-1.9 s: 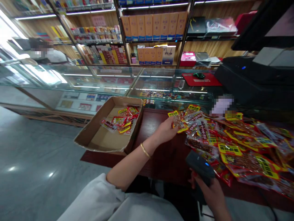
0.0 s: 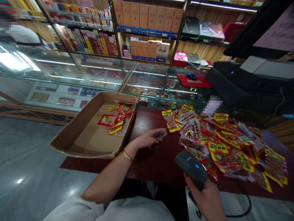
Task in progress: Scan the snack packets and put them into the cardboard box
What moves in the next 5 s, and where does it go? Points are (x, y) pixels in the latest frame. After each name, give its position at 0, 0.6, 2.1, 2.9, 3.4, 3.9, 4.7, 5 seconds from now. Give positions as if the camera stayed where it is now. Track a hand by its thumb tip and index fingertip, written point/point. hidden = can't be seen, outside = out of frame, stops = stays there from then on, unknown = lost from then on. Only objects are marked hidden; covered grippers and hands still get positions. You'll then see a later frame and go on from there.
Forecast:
dark gray handheld barcode scanner: (192, 171) (196, 168) (190, 165) (192, 164) (193, 166) (194, 167) (192, 166) (189, 163)
small clear snack packet: (160, 134) (161, 135) (163, 140) (179, 117) (174, 117) stops
small red snack packet: (108, 120) (108, 120) (108, 120) (108, 120) (108, 120) (129, 125) (161, 131) (164, 122)
left hand: (158, 143)/(166, 130) (161, 143)/(166, 131) (164, 146)/(170, 137) (182, 111)/(182, 110) (116, 116)/(119, 109) unknown
right hand: (186, 174)/(187, 179) (191, 175)/(193, 173) (187, 173)/(188, 170) (187, 168)/(182, 172) unknown

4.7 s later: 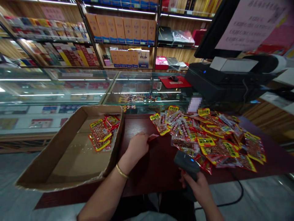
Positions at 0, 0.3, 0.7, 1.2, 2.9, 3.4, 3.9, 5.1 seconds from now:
dark gray handheld barcode scanner: (187, 166) (184, 165) (187, 165) (183, 162) (186, 164) (184, 165) stops
small red snack packet: (153, 137) (155, 128) (154, 128) (156, 130) (152, 129) (164, 118) (159, 120) (159, 120)
yellow-edged snack packet: (100, 130) (100, 130) (100, 130) (100, 130) (100, 130) (100, 130) (101, 135) (155, 147)
left hand: (149, 142)/(151, 140) (154, 133)/(157, 128) (155, 131)/(156, 129) (158, 133)/(159, 128) (153, 131)/(153, 127) (173, 121)/(171, 114) (99, 138)/(107, 127) (150, 149)/(157, 145)
right hand: (183, 171)/(179, 174) (180, 170)/(180, 176) (181, 171)/(184, 179) (179, 166)/(181, 172) (181, 167)/(178, 171) (181, 169)/(177, 173) (179, 173)/(176, 173) (179, 172)/(176, 174)

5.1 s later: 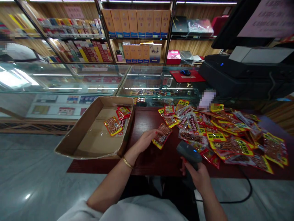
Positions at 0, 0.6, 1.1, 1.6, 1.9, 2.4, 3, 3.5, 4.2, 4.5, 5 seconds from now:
dark gray handheld barcode scanner: (189, 157) (183, 159) (184, 161) (186, 162) (186, 163) (185, 158) (184, 158) (185, 159) (184, 157) (184, 157) (194, 160)
yellow-edged snack packet: (162, 136) (159, 132) (159, 132) (159, 132) (158, 132) (173, 108) (177, 112) stops
yellow-edged snack packet: (113, 126) (113, 126) (113, 126) (113, 126) (113, 126) (113, 126) (113, 126) (136, 129) (164, 134) (161, 136) (161, 134)
left hand: (157, 137)/(164, 135) (157, 132)/(158, 130) (155, 132)/(155, 130) (154, 133)/(155, 130) (154, 132)/(154, 129) (169, 108)/(169, 108) (120, 124)/(123, 118) unknown
right hand: (184, 160)/(181, 163) (180, 166)/(181, 168) (181, 168)/(182, 171) (182, 169)/(184, 173) (182, 171)/(184, 174) (181, 161)/(177, 164) (179, 163)/(177, 164) (180, 164)/(177, 164) (179, 162)/(177, 164) (179, 161)/(177, 164) (187, 165)/(187, 170)

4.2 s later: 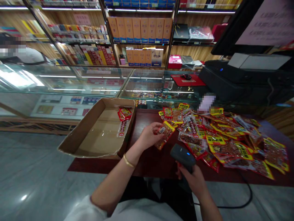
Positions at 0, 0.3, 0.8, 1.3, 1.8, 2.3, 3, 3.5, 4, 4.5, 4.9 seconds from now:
dark gray handheld barcode scanner: (183, 160) (184, 159) (193, 163) (194, 163) (190, 160) (188, 161) (188, 161) (189, 162) (187, 161) (184, 160) (185, 158)
yellow-edged snack packet: (164, 135) (162, 138) (162, 136) (161, 134) (159, 129) (183, 112) (179, 114) stops
small red snack packet: (125, 112) (125, 112) (125, 112) (125, 112) (125, 112) (125, 112) (126, 114) (125, 120) (160, 129) (163, 132) (164, 134)
left hand: (164, 138)/(165, 127) (160, 139)/(164, 131) (161, 137)/(162, 130) (162, 136)/(161, 128) (157, 126)/(156, 123) (184, 113)/(182, 105) (126, 118)/(127, 113) (127, 121)/(126, 120) (159, 129)/(160, 128) (160, 135)/(162, 130) (159, 138)/(164, 133)
right hand: (179, 164)/(177, 166) (179, 163)/(177, 167) (186, 167)/(187, 173) (186, 168)/(187, 175) (185, 162)/(180, 163) (183, 163)/(179, 165) (181, 165)/(179, 166) (182, 165)/(179, 166) (181, 164)/(178, 165) (179, 164)/(179, 168) (181, 162)/(178, 165)

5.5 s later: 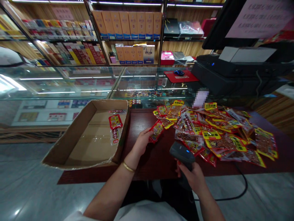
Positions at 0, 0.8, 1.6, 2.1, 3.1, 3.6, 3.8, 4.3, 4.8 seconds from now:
dark gray handheld barcode scanner: (182, 158) (181, 160) (183, 156) (183, 156) (165, 183) (160, 186) (155, 192) (178, 164) (176, 151)
small red snack packet: (156, 131) (155, 130) (152, 124) (152, 124) (169, 109) stops
left hand: (155, 132)/(157, 130) (151, 130)/(154, 129) (152, 130)/(149, 125) (152, 129)/(150, 126) unknown
right hand: (178, 161)/(176, 164) (176, 166)/(178, 171) (177, 161)/(178, 170) (178, 162)/(180, 170) (159, 197)/(158, 193) (157, 203)/(154, 197) (151, 212)/(150, 207) (173, 165)/(169, 164) (172, 151)/(168, 152)

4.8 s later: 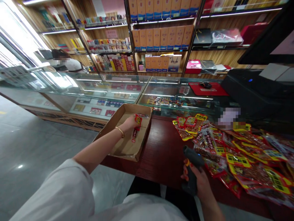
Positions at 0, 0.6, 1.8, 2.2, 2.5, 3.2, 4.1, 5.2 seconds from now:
dark gray handheld barcode scanner: (193, 165) (193, 164) (200, 171) (203, 172) (204, 171) (204, 172) (203, 171) (190, 175)
small red snack packet: (138, 120) (172, 130) (168, 133) (173, 134) (201, 124) stops
small clear snack packet: (135, 134) (135, 134) (135, 134) (135, 134) (135, 134) (131, 131) (174, 132) (172, 144)
left hand: (141, 120)/(140, 117) (170, 134)/(171, 130) (168, 135)/(168, 132) (173, 133)/(175, 131) (201, 123)/(201, 119) (133, 136)/(132, 132) (175, 128)/(174, 127) (181, 140)/(182, 139)
right hand: (189, 163)/(185, 163) (188, 164)/(185, 165) (194, 175)/(195, 182) (197, 170)/(192, 171) (199, 170)/(194, 171) (198, 170)/(196, 171) (198, 168)/(194, 169) (192, 182)/(189, 176)

